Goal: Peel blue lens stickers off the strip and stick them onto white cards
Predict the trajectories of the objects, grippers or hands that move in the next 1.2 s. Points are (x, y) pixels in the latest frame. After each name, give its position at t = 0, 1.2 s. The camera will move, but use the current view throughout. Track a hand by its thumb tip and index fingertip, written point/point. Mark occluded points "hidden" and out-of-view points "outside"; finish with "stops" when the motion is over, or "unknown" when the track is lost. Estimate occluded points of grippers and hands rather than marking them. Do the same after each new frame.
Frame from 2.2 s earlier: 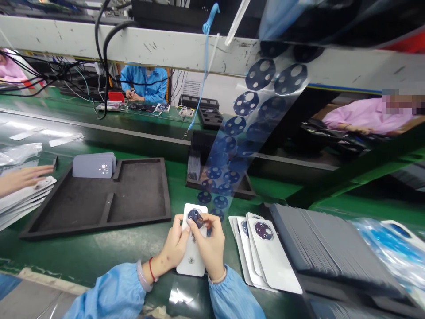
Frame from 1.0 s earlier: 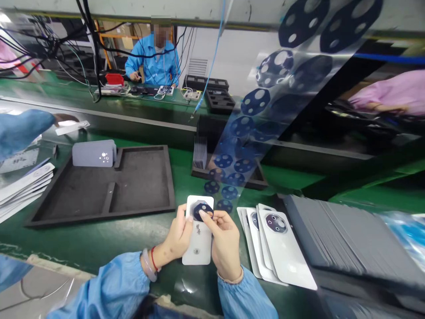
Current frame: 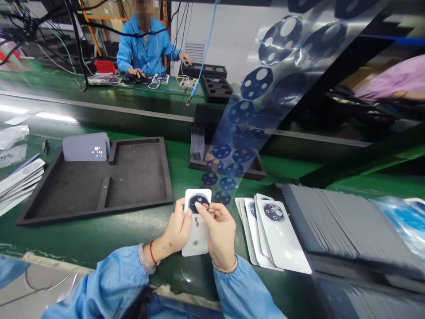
left hand: (193, 209)/(192, 202) (203, 216)/(191, 212)
right hand: (198, 204)/(205, 208) (195, 203)/(199, 199)

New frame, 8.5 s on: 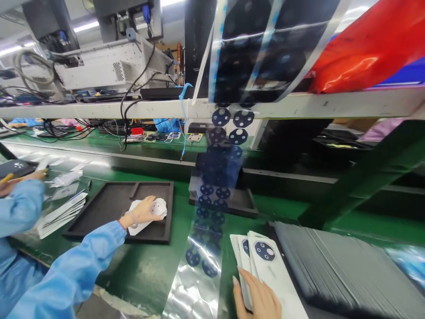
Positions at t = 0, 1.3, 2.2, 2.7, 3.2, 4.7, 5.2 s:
white card: (147, 215) (192, 246) (199, 260) (198, 259) (198, 259) (274, 275) (273, 274)
blue lens sticker: hidden (216, 276) (206, 241) (205, 241) (204, 241) (266, 250) (267, 250)
left hand: (159, 219)/(158, 200) (199, 229)/(202, 240) (199, 244)/(203, 230) (199, 245)/(203, 231) (199, 241)/(201, 232) (161, 208)/(149, 195) (162, 207)/(153, 194)
right hand: (231, 281)/(234, 267) (213, 256)/(223, 264) (205, 235)/(212, 243) (204, 234)/(211, 242) (202, 235)/(211, 236) (247, 270)/(262, 249) (194, 257)/(193, 238)

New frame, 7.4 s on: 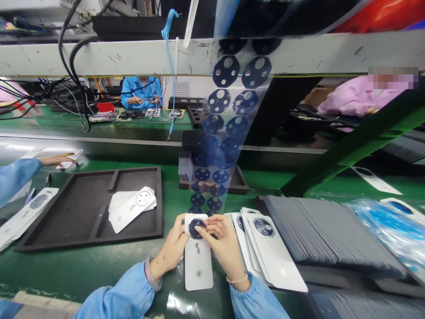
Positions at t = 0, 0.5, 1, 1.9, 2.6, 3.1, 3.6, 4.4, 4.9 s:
white card: (198, 252) (198, 252) (198, 249) (195, 244) (272, 249) stops
white card: (132, 210) (132, 210) (132, 210) (132, 210) (133, 206) (132, 203) (161, 219) (200, 253) (201, 254)
blue lens sticker: (197, 229) (197, 228) (197, 225) (193, 225) (262, 223) stops
blue lens sticker: hidden hidden hidden hidden hidden hidden (193, 232) (201, 232) (202, 232)
left hand: (191, 230)/(194, 218) (191, 231)/(193, 218) (195, 227)/(192, 218) (188, 221)/(185, 223) (149, 204)/(140, 192) (147, 199)/(137, 187) (173, 234)/(166, 203) (197, 228)/(194, 221) (199, 232)/(197, 223)
right hand: (198, 226)/(209, 220) (197, 227)/(209, 220) (197, 227)/(206, 221) (186, 249)/(206, 213) (203, 236)/(205, 214) (195, 230)/(194, 213) (196, 232)/(187, 222) (201, 226)/(201, 222) (201, 226)/(202, 223)

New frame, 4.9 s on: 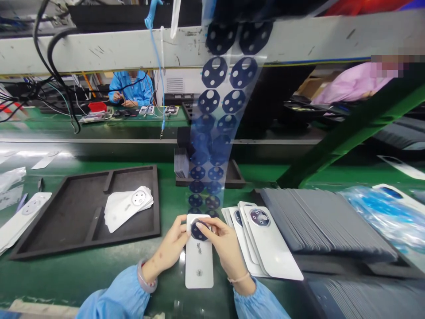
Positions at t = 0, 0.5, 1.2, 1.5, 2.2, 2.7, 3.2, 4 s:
white card: (199, 252) (199, 256) (202, 254) (203, 254) (202, 255) (236, 244) (261, 239) (260, 240)
blue lens sticker: (200, 229) (199, 231) (199, 231) (199, 230) (197, 230) (231, 227) (252, 218) (250, 221)
left hand: (196, 229)/(195, 220) (196, 232)/(196, 222) (199, 231)/(192, 225) (199, 230)/(190, 227) (194, 226)/(184, 227) (200, 230)/(200, 231) (236, 216)/(239, 216) (260, 217)/(244, 211)
right hand: (198, 224)/(199, 220) (197, 225)/(198, 222) (198, 225)/(197, 222) (200, 224)/(205, 211) (203, 221)/(198, 215) (229, 255)/(237, 226) (233, 243)/(254, 219) (252, 244)/(269, 222)

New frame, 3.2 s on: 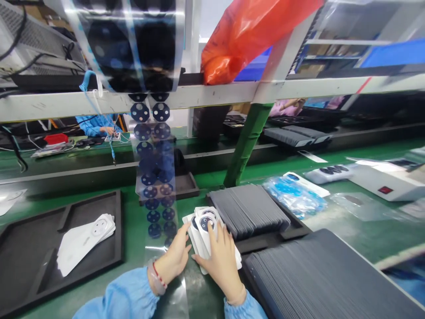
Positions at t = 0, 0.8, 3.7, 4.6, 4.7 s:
white card: (86, 244) (86, 244) (75, 247) (109, 251) (112, 256)
clear strip of blue stickers: (156, 182) (156, 182) (160, 193) (160, 187) (159, 188)
left hand: (190, 223)/(194, 223) (210, 219)/(200, 217) (109, 246)/(102, 224) (127, 223)/(134, 219) (126, 223)/(141, 225)
right hand: (197, 251)/(208, 223) (206, 245)/(216, 222) (176, 182)/(176, 184) (168, 242)/(160, 240) (170, 240)/(161, 244)

